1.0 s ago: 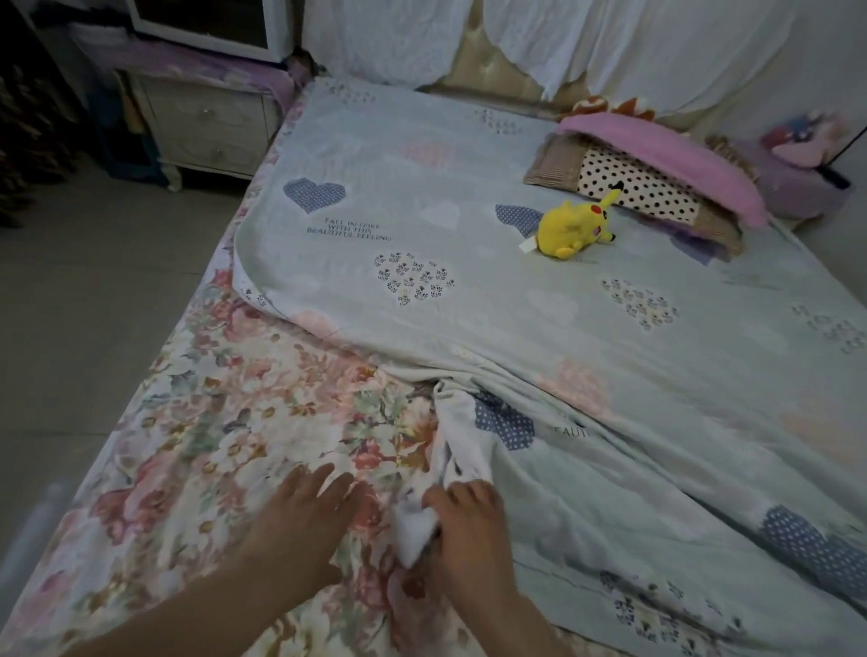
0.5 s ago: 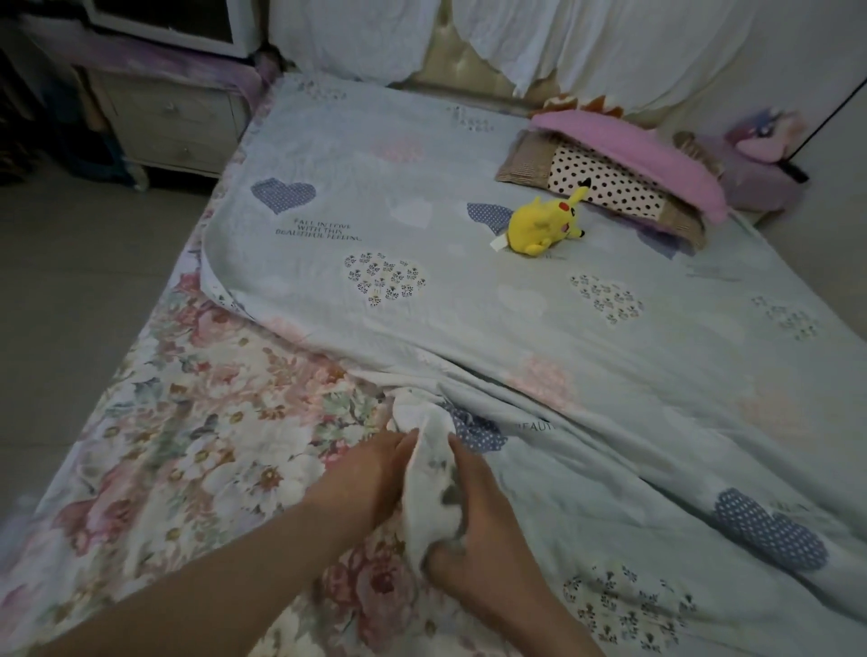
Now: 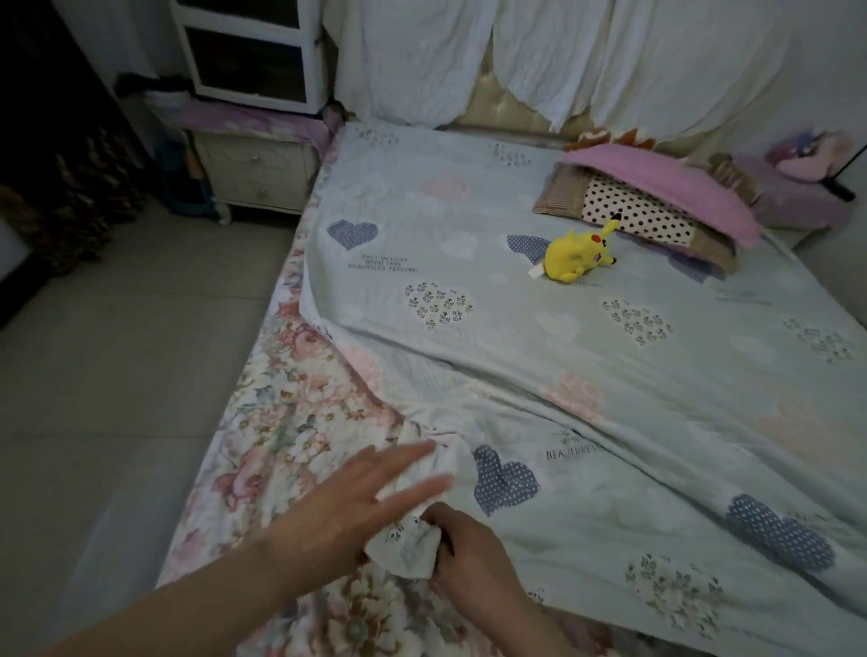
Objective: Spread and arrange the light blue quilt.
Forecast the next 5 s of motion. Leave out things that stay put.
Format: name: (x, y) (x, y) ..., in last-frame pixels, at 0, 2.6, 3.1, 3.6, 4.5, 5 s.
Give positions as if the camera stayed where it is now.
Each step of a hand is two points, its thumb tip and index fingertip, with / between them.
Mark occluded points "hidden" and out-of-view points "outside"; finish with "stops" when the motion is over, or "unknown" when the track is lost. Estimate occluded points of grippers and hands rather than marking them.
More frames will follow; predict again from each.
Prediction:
light blue quilt with heart pattern: (569, 359) (565, 436) (516, 450) (504, 451) (525, 446) (558, 434)
left hand: (390, 536)/(437, 462) outside outside outside outside outside
right hand: (425, 525)/(419, 528) outside outside outside outside outside

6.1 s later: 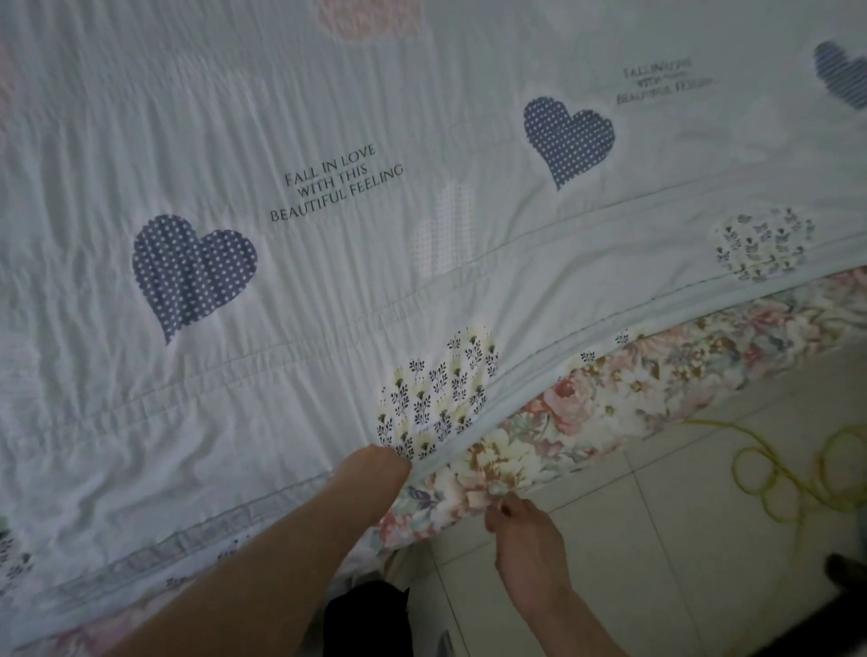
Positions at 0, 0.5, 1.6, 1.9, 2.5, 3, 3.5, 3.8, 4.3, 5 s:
light blue quilt with heart pattern: (368, 24) (383, 27) outside outside outside outside outside outside outside outside
left hand: (381, 481)/(394, 473) (476, 422)/(475, 388) (468, 431)/(482, 395) (449, 431)/(460, 381) (590, 229)/outside (787, 222)/(808, 28) (861, 296)/(852, 182) (820, 315)/(807, 227) (694, 344)/(684, 313) (672, 418)/(666, 382)
right hand: (520, 597)/(498, 561) (517, 431)/(501, 403) (545, 502)/(522, 429) (566, 514)/(524, 416) (816, 274)/(813, 45) outside outside outside (806, 293)/(766, 273) (743, 320)/(724, 326)

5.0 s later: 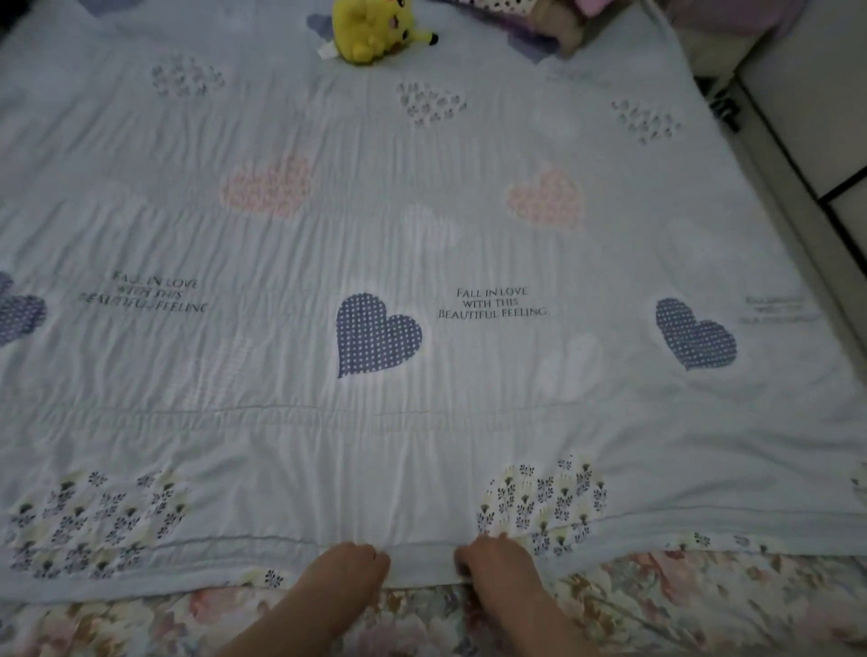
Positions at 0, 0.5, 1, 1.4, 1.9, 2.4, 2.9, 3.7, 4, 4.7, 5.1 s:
light blue quilt with heart pattern: (282, 156) (283, 162) (286, 162) (297, 151) (297, 151) (534, 191) (589, 249) (671, 229) (688, 220) (790, 240) (718, 243)
left hand: (338, 652)/(354, 598) outside (443, 603)/(439, 569) (538, 580)/(534, 540) (686, 579)/(673, 532) (705, 559)/(698, 527) (689, 592)/(687, 568) (760, 619)/(728, 586) (824, 599)/(827, 564) outside outside
right hand: (476, 553)/(466, 554) (483, 619)/(477, 607) (516, 656)/(498, 600) (679, 637)/(620, 559) (769, 595)/(723, 522) (797, 568)/(761, 529) (798, 615)/(789, 590) (841, 648)/(820, 607) outside outside outside

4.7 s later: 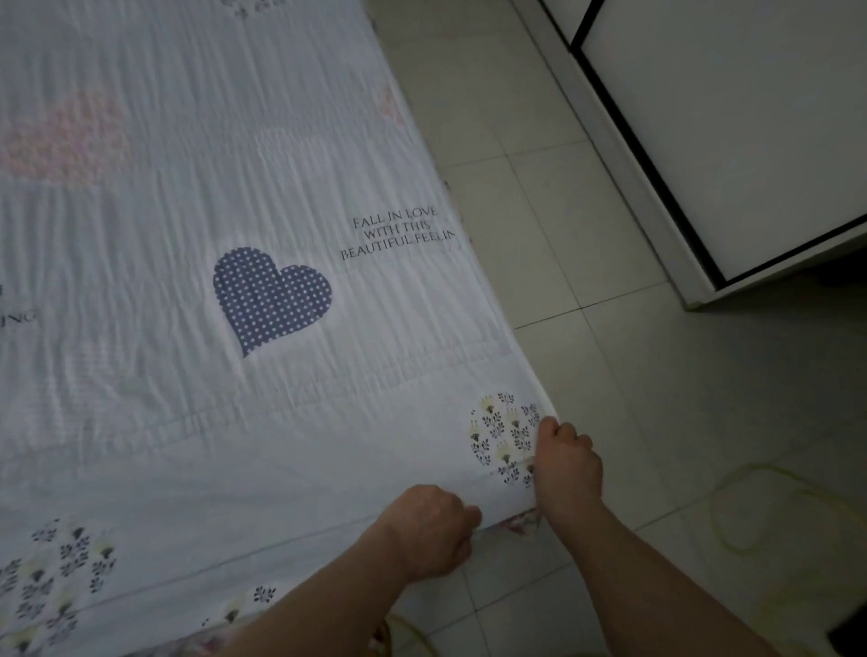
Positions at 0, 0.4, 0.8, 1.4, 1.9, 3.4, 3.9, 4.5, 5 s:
light blue quilt with heart pattern: (41, 95) outside outside outside outside hidden outside outside hidden
left hand: (468, 528)/(458, 514) (443, 530)/(447, 511) (233, 516)/(245, 457) outside/(36, 587) outside unknown
right hand: (557, 493)/(556, 459) (546, 489)/(550, 459) (303, 457)/(264, 415) (98, 619)/(59, 591) outside unknown

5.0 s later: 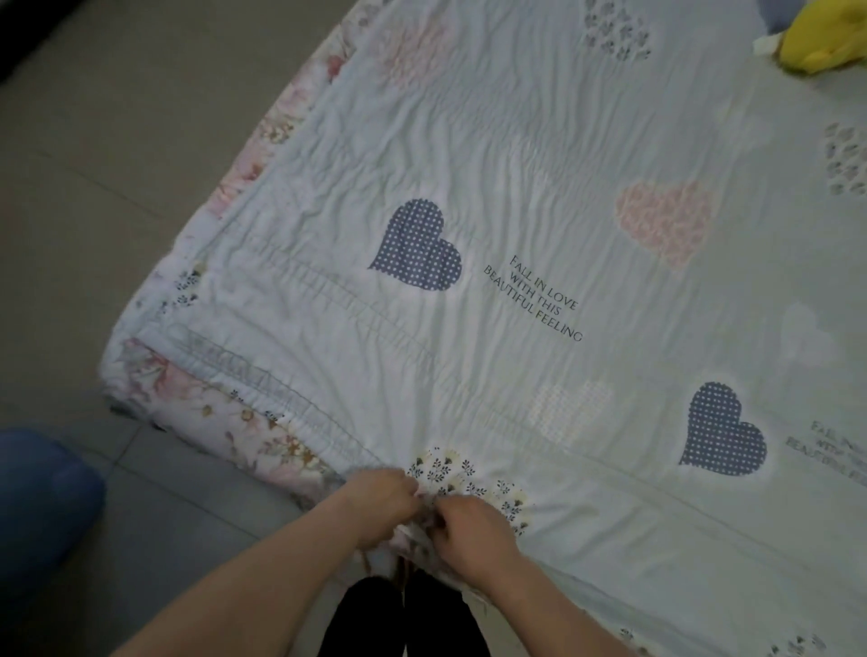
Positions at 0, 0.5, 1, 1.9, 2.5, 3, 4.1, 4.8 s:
light blue quilt with heart pattern: (691, 179) (617, 157) (453, 132) (438, 145) (464, 158) (688, 171) stops
left hand: (392, 514)/(408, 503) (243, 391)/(271, 368) (176, 417)/(187, 417) (145, 273)/(134, 277) (217, 311)/(225, 280) (150, 280)/(126, 211) outside outside
right hand: (433, 523)/(428, 515) (291, 410)/(305, 400) (228, 459)/(237, 447) (176, 360)/(200, 305) (218, 344)/(229, 314) (183, 270)/(227, 232) (44, 26)/outside outside

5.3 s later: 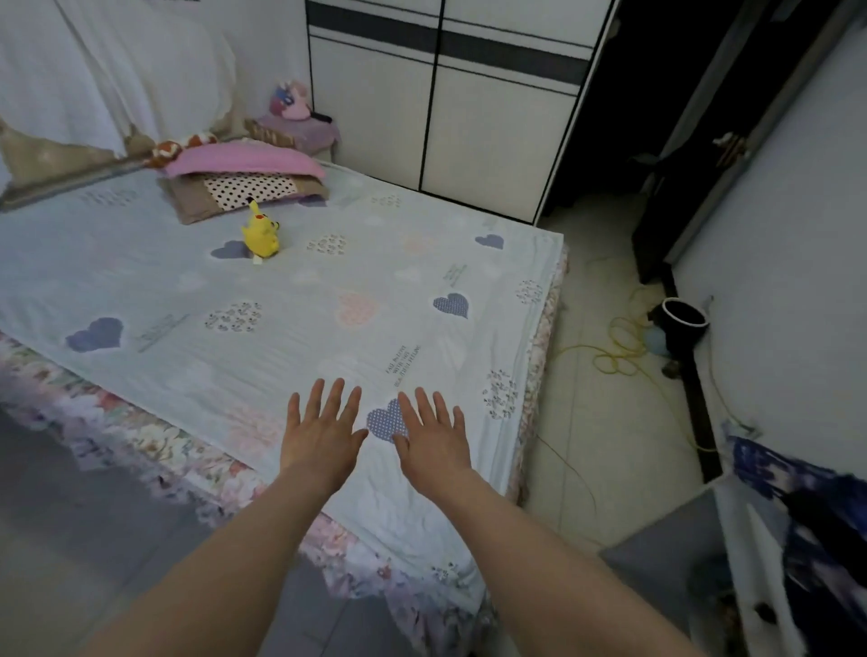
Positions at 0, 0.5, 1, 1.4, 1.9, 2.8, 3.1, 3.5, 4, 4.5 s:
light blue quilt with heart pattern: (332, 298) (332, 298) (332, 298) (332, 298) (333, 300) (327, 315) (329, 315) (329, 308) (344, 307) (340, 307)
left hand: (366, 422)/(354, 378) (271, 448)/(276, 401) (238, 449)/(256, 410) (261, 422)/(285, 392) (248, 462)/(268, 448) (243, 499)/(247, 496) (250, 492)/(268, 484) (263, 477)/(266, 481) (190, 397)/(191, 397) (90, 390)/(102, 385)
right hand: (399, 427)/(406, 388) (306, 460)/(320, 417) (270, 455)/(288, 421) (303, 424)/(308, 397) (287, 467)/(294, 461) (277, 496)/(280, 495) (333, 533)/(341, 511) (337, 515)/(338, 520) (231, 399)/(232, 403) (124, 397)/(135, 398)

